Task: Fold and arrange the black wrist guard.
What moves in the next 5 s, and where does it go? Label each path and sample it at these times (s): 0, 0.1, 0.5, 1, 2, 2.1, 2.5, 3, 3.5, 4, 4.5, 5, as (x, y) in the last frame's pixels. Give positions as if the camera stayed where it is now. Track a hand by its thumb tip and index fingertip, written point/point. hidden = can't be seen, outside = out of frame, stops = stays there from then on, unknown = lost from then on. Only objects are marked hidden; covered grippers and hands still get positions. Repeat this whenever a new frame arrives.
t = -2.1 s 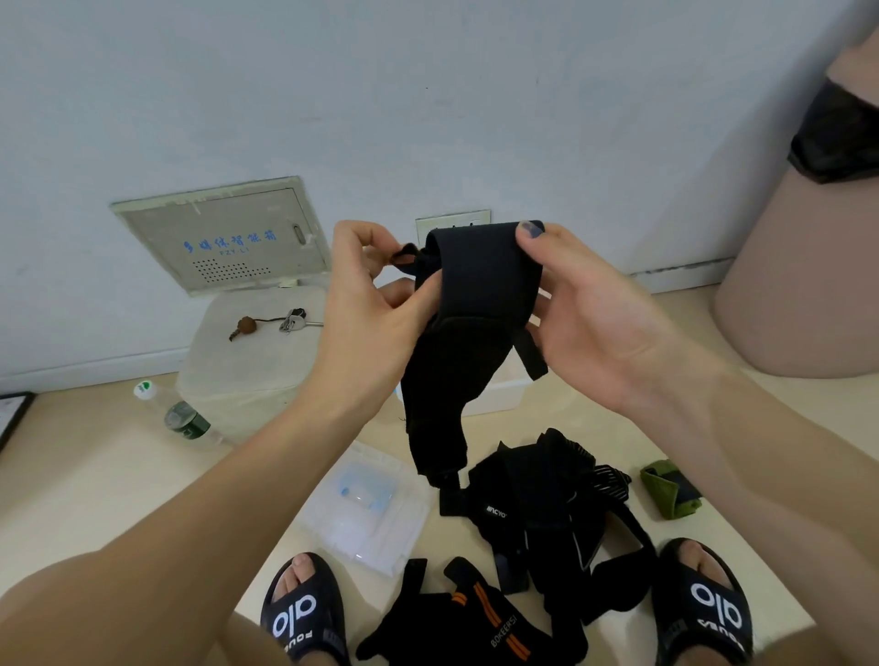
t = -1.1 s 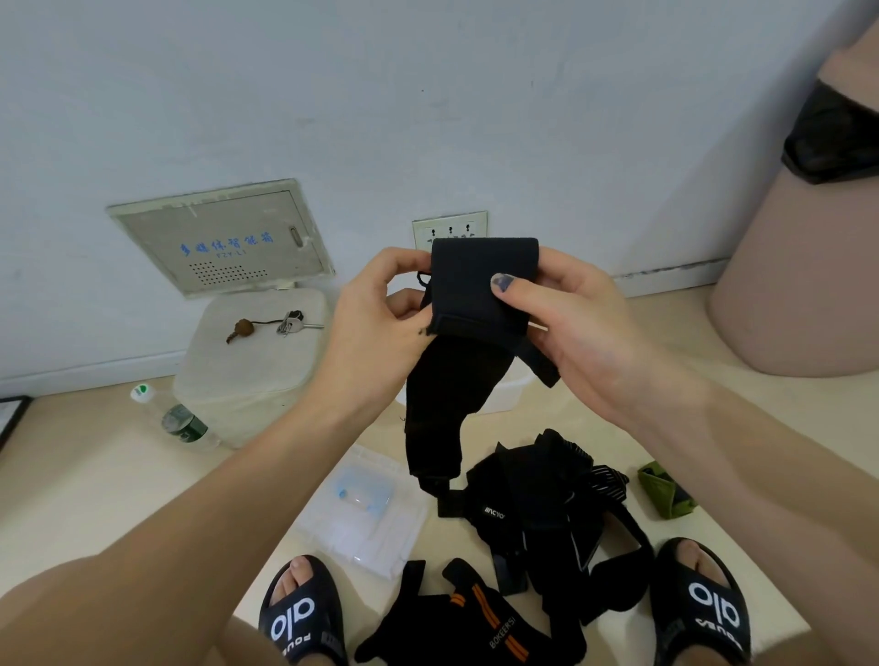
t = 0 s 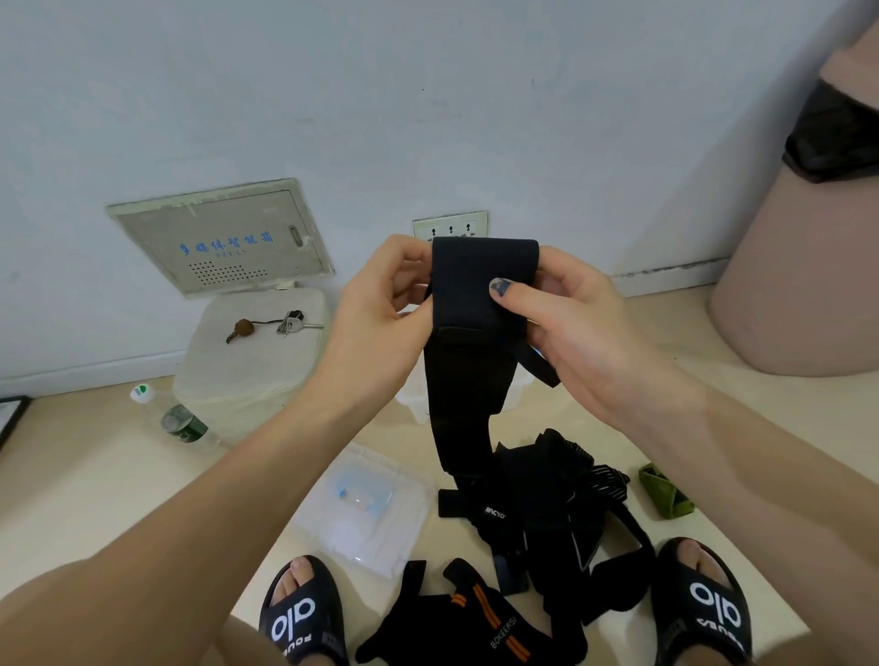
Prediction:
black wrist guard with yellow lettering: (477, 330) (477, 337) (469, 342) (469, 343) (473, 344) (477, 348) (480, 359) (484, 359) (477, 360) (485, 366) (489, 362) (478, 361)
left hand: (454, 294)/(453, 268) (455, 294)/(463, 266) (450, 291)/(456, 256) (442, 286)/(435, 241) (427, 288)/(459, 273) (417, 288)/(459, 278) (452, 305)/(450, 279) (456, 283)/(468, 275) (456, 301)/(465, 284) (461, 305)/(472, 290) (464, 307)/(475, 291) (452, 312)/(468, 287)
right hand: (497, 289)/(484, 262) (495, 293)/(482, 266) (492, 306)/(483, 265) (494, 272)/(498, 297) (499, 272)/(493, 270) (504, 276)/(498, 276) (498, 293)/(500, 284) (502, 290)/(495, 280) (494, 294)/(484, 287) (491, 303)/(488, 287) (497, 306)/(501, 276) (493, 282)/(479, 301)

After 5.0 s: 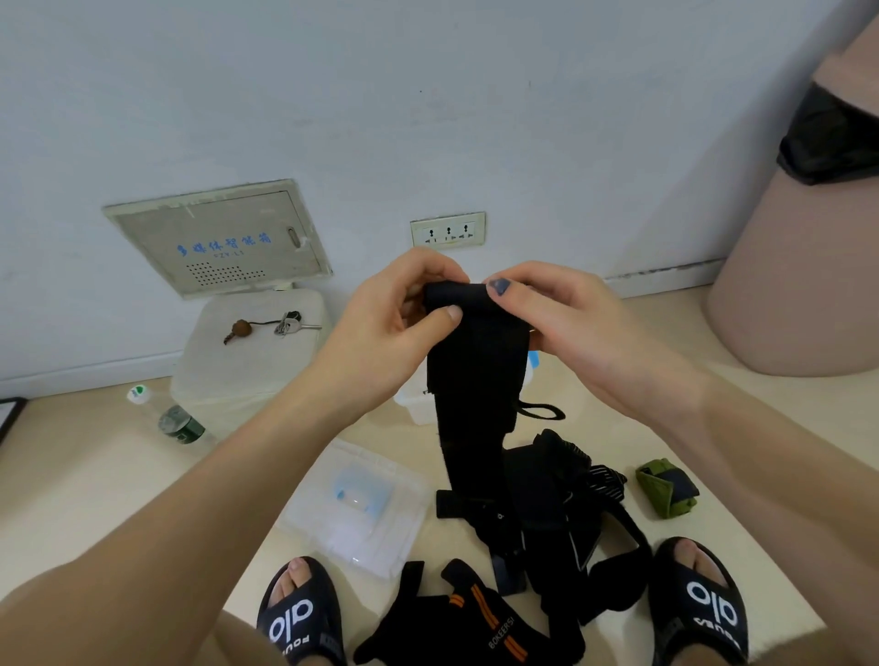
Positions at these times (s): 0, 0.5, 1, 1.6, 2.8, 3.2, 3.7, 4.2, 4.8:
black wrist guard with yellow lettering: (477, 361) (489, 366) (477, 360) (488, 357) (469, 361) (474, 353) (461, 351) (456, 346) (449, 346)
left hand: (450, 312)/(466, 287) (461, 311)/(477, 289) (452, 308)/(479, 285) (471, 293)/(478, 281) (459, 308)/(466, 285) (464, 292)/(470, 278) (446, 291)/(448, 271) (450, 295)/(453, 277) (449, 300)/(449, 275)
right hand: (491, 283)/(477, 301) (495, 304)/(489, 295) (495, 290)/(484, 297) (498, 303)/(496, 278) (484, 294)/(471, 283) (489, 311)/(482, 276) (514, 307)/(530, 292) (491, 328)/(495, 317) (493, 356)/(464, 317)

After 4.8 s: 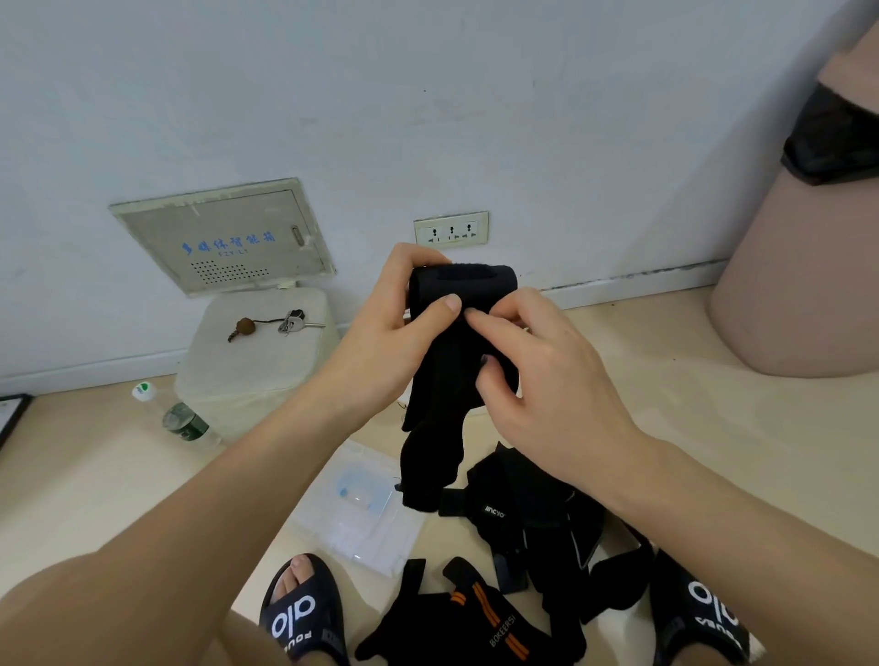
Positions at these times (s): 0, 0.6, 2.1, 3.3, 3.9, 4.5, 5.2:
black wrist guard with yellow lettering: (452, 343) (484, 354) (459, 351) (479, 352) (481, 351) (479, 341) (481, 349)
left hand: (452, 298)/(452, 273) (468, 314)/(473, 283) (449, 295)/(448, 274) (476, 328)/(472, 278) (465, 293)/(469, 274) (466, 296)/(466, 257) (471, 334)/(470, 284)
right hand: (496, 353)/(467, 315) (508, 272)/(485, 288) (543, 227)/(525, 231) (497, 283)/(481, 294) (499, 296)/(496, 269) (502, 296)/(498, 265) (496, 299)/(483, 288)

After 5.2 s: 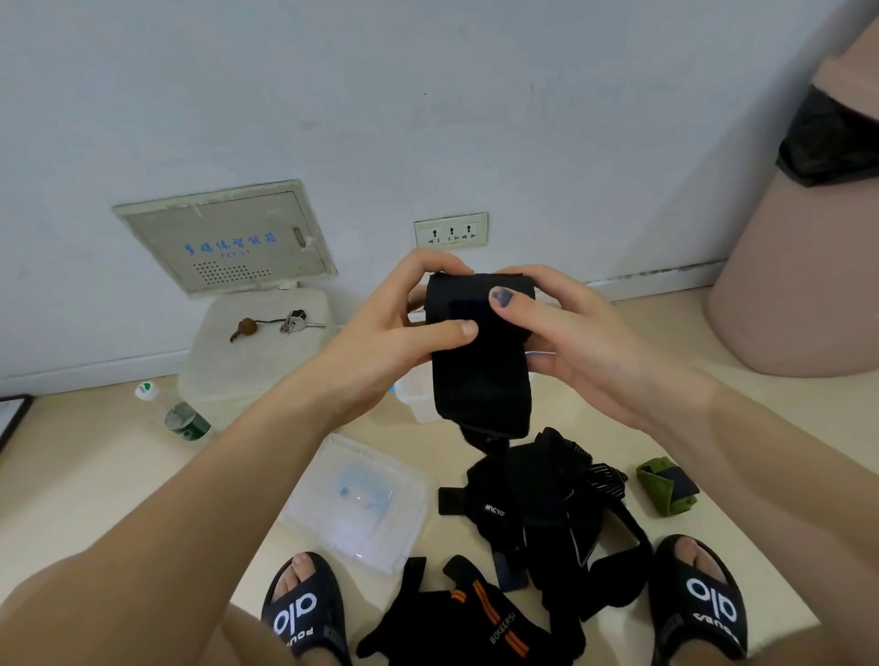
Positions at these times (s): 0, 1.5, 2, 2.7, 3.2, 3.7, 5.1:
black wrist guard with yellow lettering: (481, 346) (488, 343) (484, 334) (469, 327) (469, 320) (507, 364) (595, 417)
left hand: (471, 331)/(470, 282) (485, 343)/(479, 282) (474, 326)/(473, 269) (457, 309)/(458, 275) (471, 329)/(470, 299) (493, 360)/(512, 348) (592, 380)/(621, 399)
right hand: (495, 297)/(482, 286) (491, 299)/(485, 293) (488, 295)/(478, 295) (479, 357)/(480, 319) (502, 326)/(492, 326) (510, 316)/(512, 343) (620, 372)/(602, 375)

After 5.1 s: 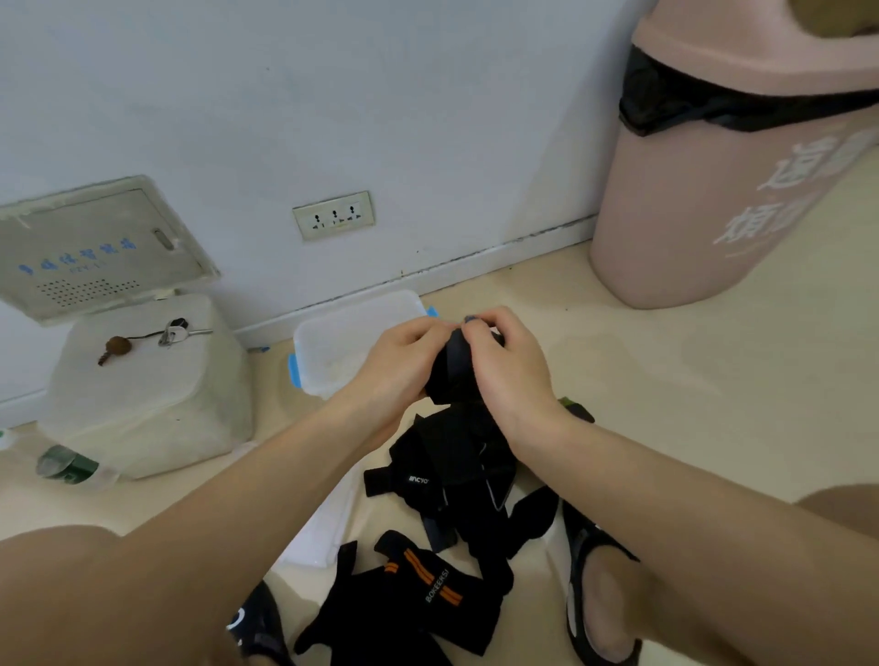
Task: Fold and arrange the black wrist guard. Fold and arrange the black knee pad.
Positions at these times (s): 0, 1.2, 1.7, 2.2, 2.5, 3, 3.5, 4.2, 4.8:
black wrist guard with yellow lettering: (456, 365) (616, 448) (612, 449) stops
black wrist guard with white Xtep logo: (368, 614) (368, 614) (368, 614) (368, 614) (368, 614) (397, 633) (376, 639) (399, 556) (435, 541)
plain black support wrap: hidden hidden outside outside outside outside outside outside (356, 651)
left hand: (449, 331)/(475, 343) (491, 460)/(489, 435) (415, 503)/(417, 472) (378, 564)/(369, 522) (389, 660)/(378, 576) (364, 652)/(367, 606) (336, 610)/(336, 616) (349, 607)/(339, 574) (368, 606)/(367, 616)
right hand: (471, 319)/(458, 325) (604, 454)/(631, 457) (595, 432)/(610, 423) (459, 516)/(459, 517) (450, 610)/(441, 595) (439, 643)/(411, 589) (421, 622)/(393, 569) (455, 555)/(436, 532) (479, 516)/(489, 492)

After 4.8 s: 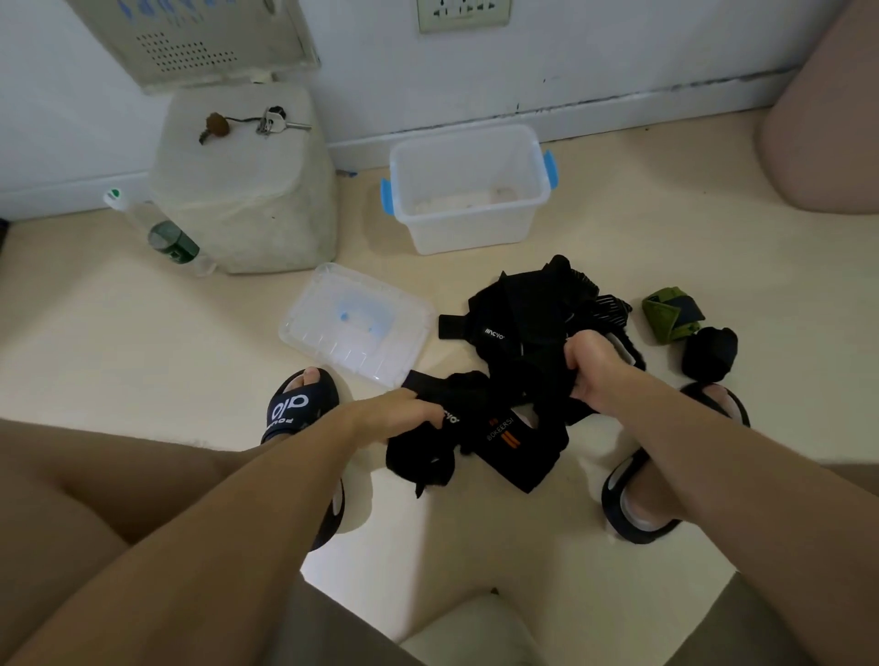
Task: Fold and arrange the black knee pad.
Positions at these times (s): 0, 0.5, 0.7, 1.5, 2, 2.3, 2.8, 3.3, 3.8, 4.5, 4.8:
black wrist guard with white Xtep logo: (519, 382) (535, 382) (530, 384) (482, 496) (453, 447) (474, 469) stops
plain black support wrap: (423, 453) (360, 482) (359, 485) (389, 486) (406, 487) stops
black knee pad with gray piping and straps: (540, 316) (540, 316) (540, 316) (540, 316) (540, 316) (540, 316) (540, 316) (534, 325) (531, 326) (536, 334) (530, 335)
left hand: (441, 421)/(437, 429) (364, 448)/(361, 441) (377, 451)/(373, 432) (434, 450)/(443, 462) (397, 434)/(426, 391) (382, 427)/(374, 394) (491, 391)/(493, 351) (533, 336)/(509, 339) (507, 305)/(502, 306) (520, 298)/(523, 299) (512, 318)/(514, 316)
right hand: (568, 372)/(586, 351) (562, 334)/(567, 337) (549, 372)/(539, 367) (466, 484)/(434, 475) (514, 490)/(494, 476) (560, 412)/(547, 404) (550, 388)/(561, 359) (539, 359)/(539, 344) (597, 329)/(608, 319) (607, 314)/(613, 317) (606, 301)/(604, 304)

